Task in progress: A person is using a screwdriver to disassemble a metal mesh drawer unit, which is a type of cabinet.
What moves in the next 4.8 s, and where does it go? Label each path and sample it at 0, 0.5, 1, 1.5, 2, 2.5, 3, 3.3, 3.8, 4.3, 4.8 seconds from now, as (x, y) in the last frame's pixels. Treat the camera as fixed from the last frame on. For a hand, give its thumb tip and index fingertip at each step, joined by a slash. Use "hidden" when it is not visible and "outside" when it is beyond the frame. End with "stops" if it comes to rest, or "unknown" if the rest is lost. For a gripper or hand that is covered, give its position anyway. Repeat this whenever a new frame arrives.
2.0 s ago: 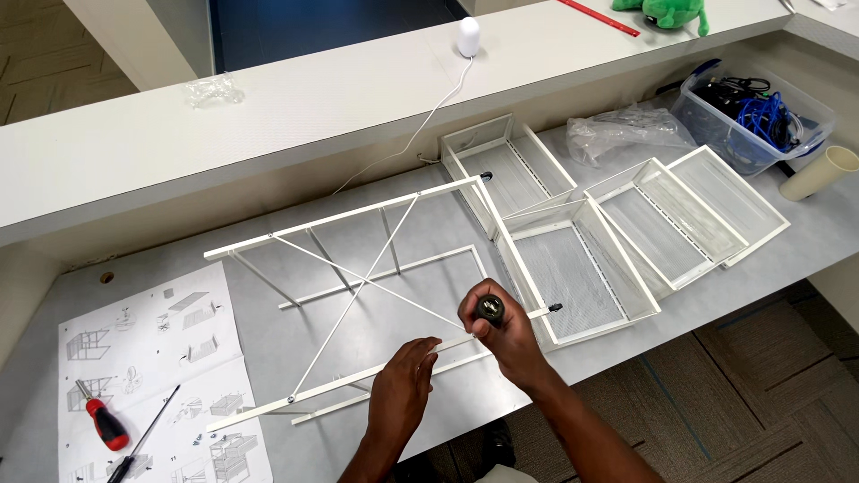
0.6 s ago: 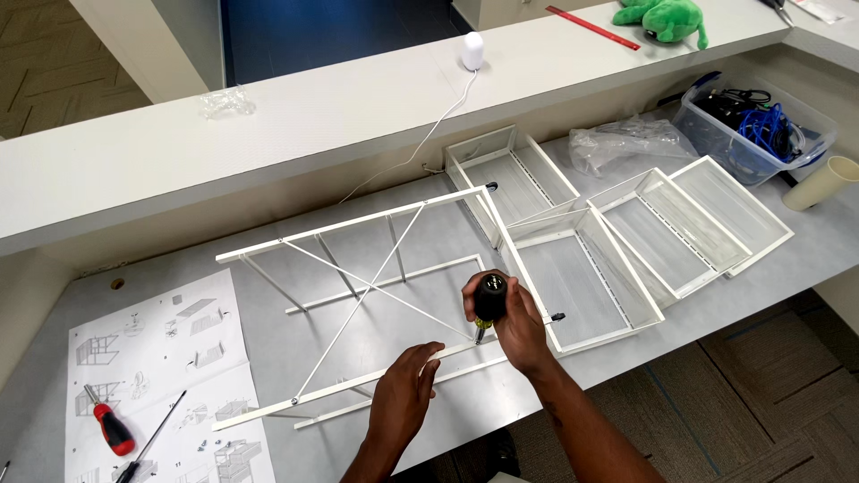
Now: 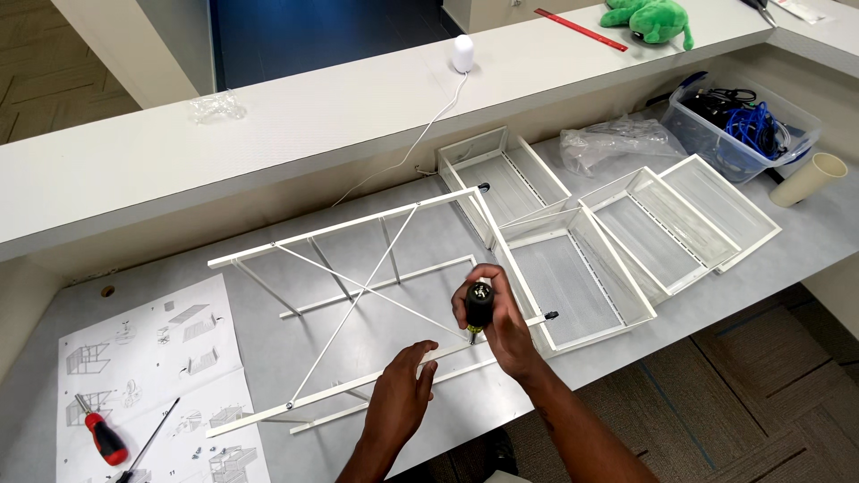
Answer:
left hand: (431, 360)/(437, 348) (437, 337)/(442, 319) (477, 315)/(499, 286) (481, 319)/(487, 281) (489, 336)/(481, 300) (491, 333)/(475, 304) (507, 330)/(485, 295) (489, 332)/(488, 304) (500, 327)/(499, 298) (507, 332)/(503, 300) (489, 321)/(504, 289)
right hand: (500, 310)/(468, 287) (483, 315)/(476, 290) (503, 295)/(474, 282) (492, 312)/(485, 287) (483, 329)/(490, 297) (489, 325)/(497, 301) (472, 336)/(486, 304) (490, 331)/(497, 297) (476, 339)/(492, 307) (478, 335)/(487, 307) (477, 330)/(484, 292)

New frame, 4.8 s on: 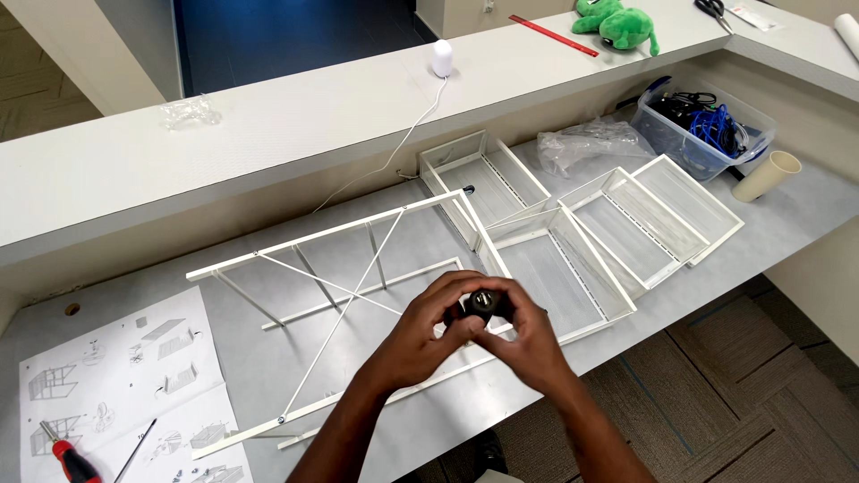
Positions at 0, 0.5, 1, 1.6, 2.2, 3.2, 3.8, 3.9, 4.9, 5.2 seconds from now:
black and yellow screwdriver: (481, 305) (487, 308) (483, 308) (495, 311) (491, 310) (490, 308) (501, 306) (502, 309) (497, 339) (359, 386)
small silver screw: hidden hidden hidden hidden hidden hidden hidden hidden (438, 363) (326, 421)
left hand: (486, 318)/(498, 286) (457, 337)/(468, 330) (466, 347)/(465, 343) (466, 345)/(468, 341) (468, 347)/(466, 340) (468, 347)/(466, 340) (472, 341)/(462, 344) (472, 341)/(463, 344) (451, 364)/(447, 358) (328, 427)/(330, 417)
right hand: (470, 329)/(475, 290) (486, 326)/(494, 280) (478, 324)/(491, 270) (491, 319)/(498, 268) (481, 320)/(511, 269) (498, 312)/(506, 269) (504, 313)/(496, 275) (508, 317)/(500, 280) (532, 345)/(536, 297) (381, 387)/(386, 345)

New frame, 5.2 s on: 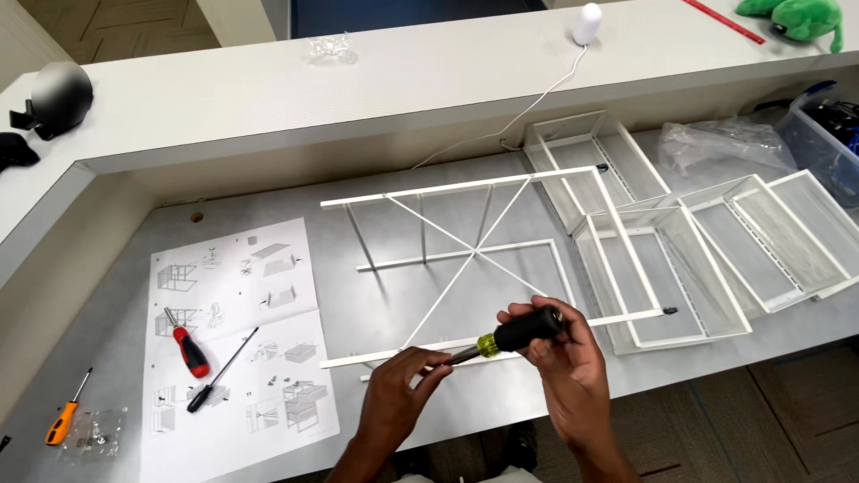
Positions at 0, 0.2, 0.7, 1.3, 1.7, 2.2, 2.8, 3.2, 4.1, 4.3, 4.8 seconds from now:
black and yellow screwdriver: (507, 337) (505, 346) (485, 422) (452, 408) (487, 390) (436, 346) (425, 338) (386, 337) (395, 311) (390, 315) (378, 318)
small silver screw: (444, 364) (416, 387) hidden hidden hidden hidden hidden hidden hidden hidden hidden
left hand: (449, 369)/(451, 360) (416, 395)/(417, 390) (344, 416)/(342, 419) (285, 364)/(280, 363) (287, 334)/(291, 327) (399, 360)/(399, 343) (402, 355)/(402, 343) (406, 356)/(407, 337) (407, 341)/(395, 326) (403, 343)/(403, 327) (409, 336)/(379, 315)
right hand: (536, 342)/(535, 303) (540, 344)/(542, 314) (517, 416)/(510, 410) (483, 402)/(476, 397) (519, 395)/(526, 380) (444, 346)/(461, 321) (427, 342)/(445, 313) (390, 350)/(374, 306) (378, 338)/(379, 294) (380, 339)/(367, 307) (381, 340)/(371, 299)

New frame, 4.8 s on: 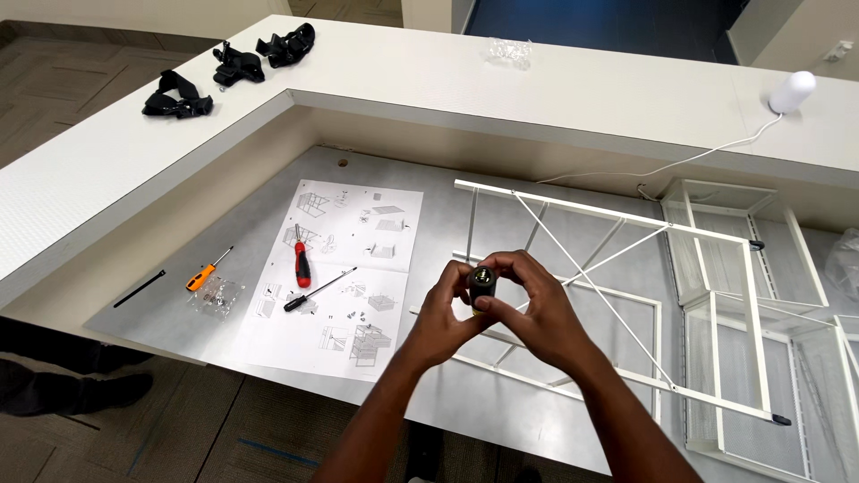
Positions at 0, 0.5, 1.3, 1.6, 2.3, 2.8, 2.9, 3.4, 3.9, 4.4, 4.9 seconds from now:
left hand: (500, 313)/(479, 285) (504, 306)/(502, 268) (492, 306)/(492, 262) (495, 311)/(498, 271) (506, 307)/(492, 272) (491, 304)/(477, 282) (497, 311)/(478, 284) (498, 316)/(498, 290) (499, 310)/(483, 285) (506, 314)/(494, 287) (504, 302)/(488, 292)
right hand: (479, 303)/(483, 267) (484, 292)/(481, 257) (501, 293)/(488, 258) (491, 301)/(498, 262) (478, 310)/(481, 264) (479, 304)/(481, 269) (478, 310)/(479, 272) (475, 311)/(480, 265) (467, 328)/(466, 273) (471, 331)/(470, 274) (467, 322)/(489, 252)

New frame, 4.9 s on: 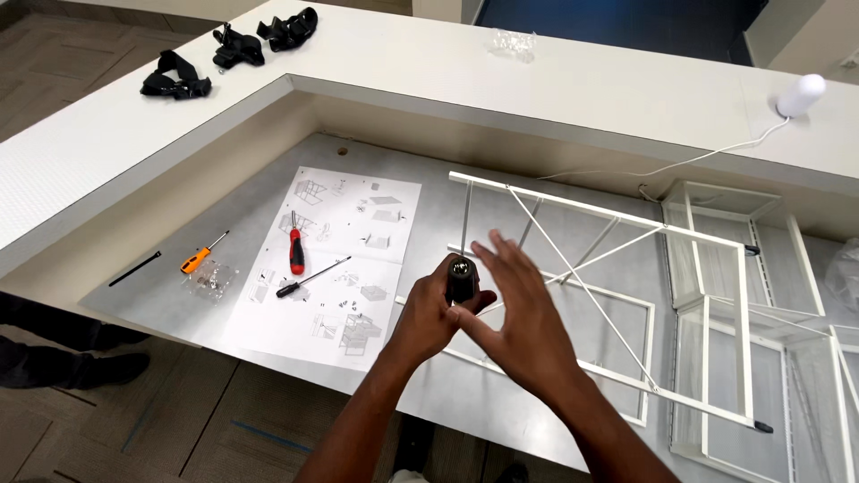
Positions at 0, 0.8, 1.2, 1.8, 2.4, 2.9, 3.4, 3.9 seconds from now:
black and yellow screwdriver: (460, 282) (473, 280) (472, 281) (463, 285) (472, 290) (479, 294) (466, 287) (469, 293)
left hand: (487, 298)/(472, 288) (475, 301)/(488, 274) (468, 309)/(480, 277) (479, 308)/(468, 286) (479, 325)/(480, 306) (459, 329)/(460, 321) stops
right hand: (448, 318)/(473, 248) (462, 298)/(473, 252) (476, 296)/(467, 249) (450, 307)/(459, 255) (459, 309)/(473, 269) (455, 311)/(457, 273) (462, 302)/(467, 250) (487, 287)/(476, 262)

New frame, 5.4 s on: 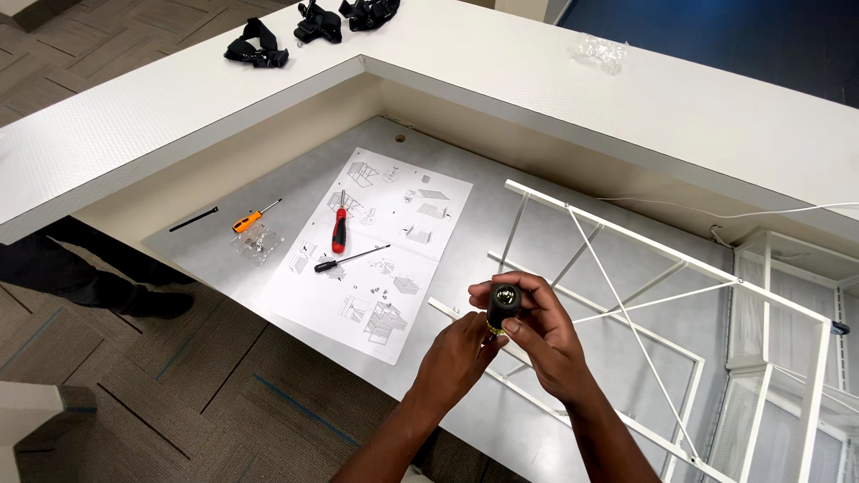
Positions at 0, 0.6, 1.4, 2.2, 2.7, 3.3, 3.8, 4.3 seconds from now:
black and yellow screwdriver: (501, 310) (448, 292) (505, 288) (593, 307) (648, 225) (625, 188) (619, 179) (592, 149)
small silver screw: hidden (408, 327) (397, 299) hidden hidden hidden hidden hidden
left hand: (501, 337)/(487, 336) (415, 329)/(410, 333) (396, 304)/(395, 302) (470, 236)/(476, 234) (558, 208)/(569, 189) (569, 204)/(577, 198) (567, 203)/(576, 199) (584, 182)/(596, 159)
right hand: (508, 319)/(495, 285) (452, 301)/(456, 272) (526, 305)/(543, 298) (611, 331)/(638, 321) (667, 239)/(695, 228) (629, 188)/(650, 176) (622, 175)/(642, 165) (602, 154)/(602, 114)

